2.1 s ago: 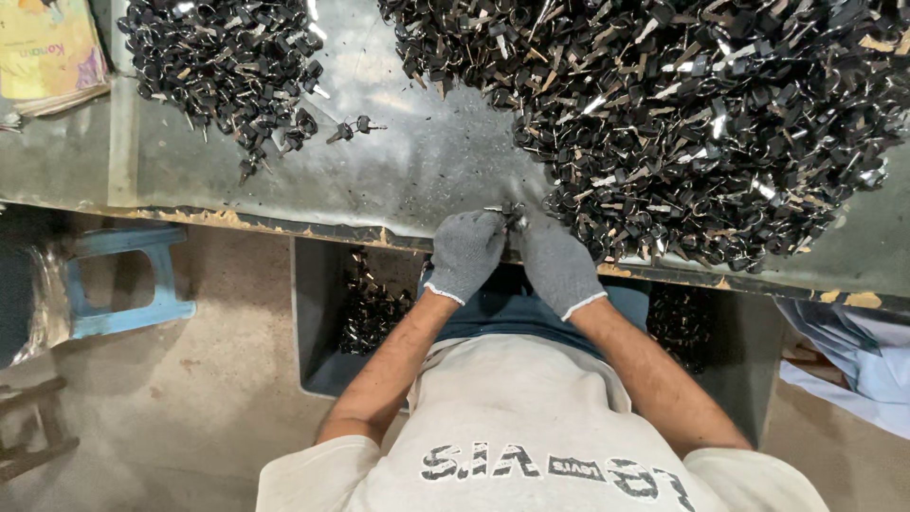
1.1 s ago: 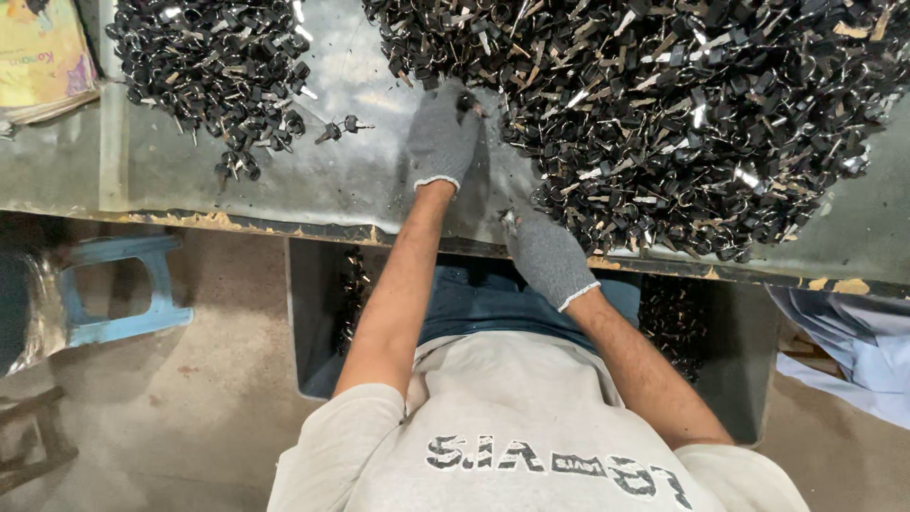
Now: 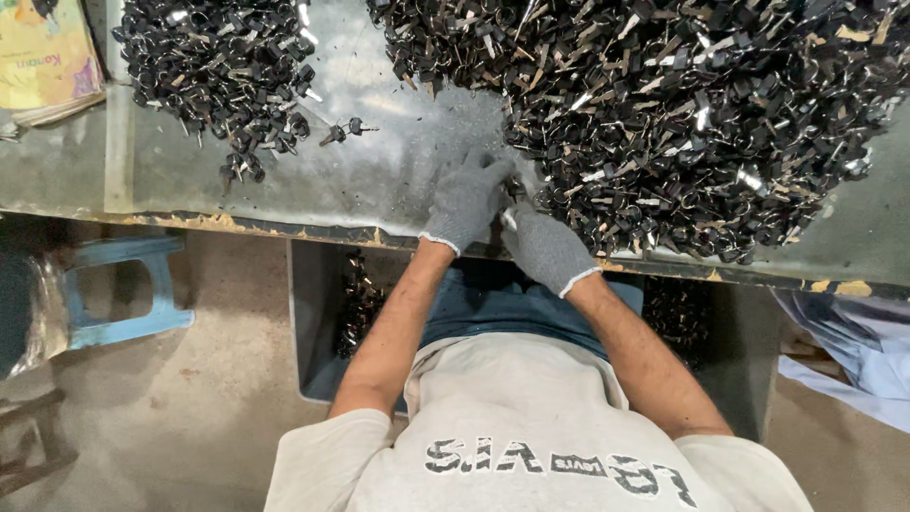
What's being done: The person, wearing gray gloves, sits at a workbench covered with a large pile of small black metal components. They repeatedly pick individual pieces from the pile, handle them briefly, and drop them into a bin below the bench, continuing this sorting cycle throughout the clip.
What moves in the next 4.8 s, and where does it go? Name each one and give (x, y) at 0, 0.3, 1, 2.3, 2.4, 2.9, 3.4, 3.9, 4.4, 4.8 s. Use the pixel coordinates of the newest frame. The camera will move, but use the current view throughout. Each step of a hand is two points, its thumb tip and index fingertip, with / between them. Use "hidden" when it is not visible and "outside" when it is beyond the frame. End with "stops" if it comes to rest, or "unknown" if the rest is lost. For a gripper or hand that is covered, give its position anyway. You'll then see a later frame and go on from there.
black-headed keys on ring: (509, 189) (500, 194) (495, 191) (497, 209) (496, 206) (495, 206) (498, 209) (497, 205) (499, 211) (502, 213)
left hand: (497, 188)/(509, 167) (487, 217)/(480, 202) (487, 218)/(489, 206) (486, 220)/(474, 207) (485, 219)/(489, 196) (483, 215)/(485, 198) (488, 223)/(492, 208) (485, 225)/(496, 202) (482, 227)/(480, 214) (482, 232)/(492, 212)
right hand: (510, 235)/(519, 213) (518, 238)/(526, 219) (511, 223)/(518, 190) (514, 241)/(523, 213) (506, 234)/(511, 208) (512, 226)/(516, 204) (513, 228)/(518, 202) (506, 230)/(513, 220) (513, 241)/(514, 193) (504, 240)/(513, 234)

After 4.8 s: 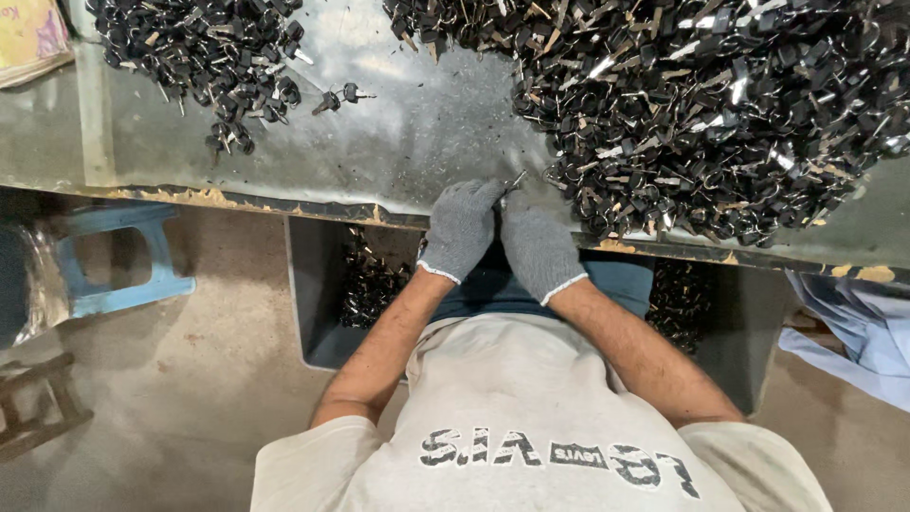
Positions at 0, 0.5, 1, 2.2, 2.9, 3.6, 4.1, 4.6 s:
small metal lock cylinder: (503, 203) (506, 205) (507, 212) (509, 197) (518, 194) (520, 188) (517, 181) (504, 194)
black-headed keys on ring: (509, 186) (506, 182) (505, 188) (280, 130) hidden hidden hidden hidden
left hand: (487, 206)/(498, 185) (488, 208)/(500, 187) (488, 205)/(499, 187) (509, 79)/(532, 60) (491, 193)/(494, 159) (494, 193)/(493, 177) (495, 187)/(498, 172) (488, 199)/(502, 174)
right hand: (510, 214)/(519, 208) (511, 208)/(521, 171) (518, 226)/(523, 206) (512, 214)/(523, 176) (518, 212)/(521, 181) (521, 210)/(528, 196) (523, 199)/(529, 181) (513, 205)/(520, 192)

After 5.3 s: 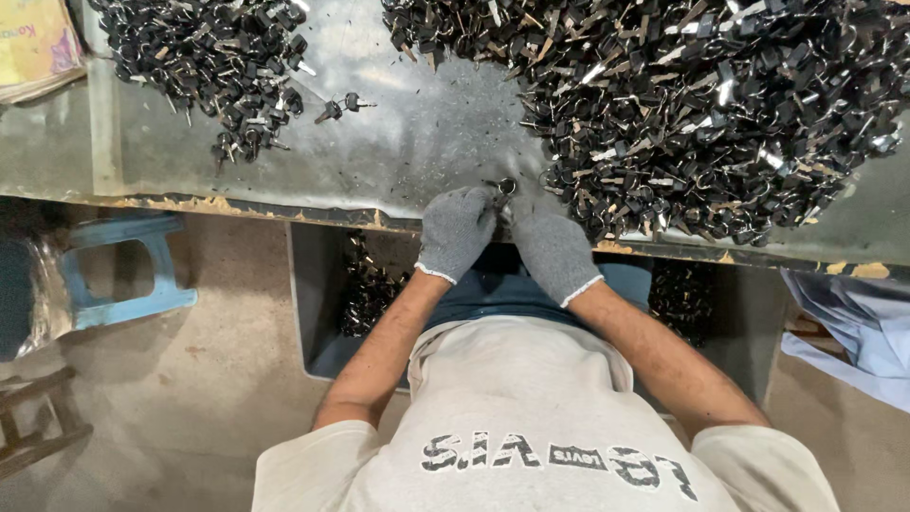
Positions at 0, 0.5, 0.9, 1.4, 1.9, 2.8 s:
small metal lock cylinder: (506, 212) (514, 197) (488, 228) (505, 197) (503, 197) (501, 207)
left hand: (492, 211)/(488, 201) (496, 213)/(483, 214) (489, 181)/(499, 151) (483, 202)/(489, 183) stops
right hand: (524, 223)/(525, 186) (513, 217)/(520, 202) (493, 243)/(500, 224) (507, 215)/(514, 185) (514, 211)/(522, 193) (509, 212)/(521, 198)

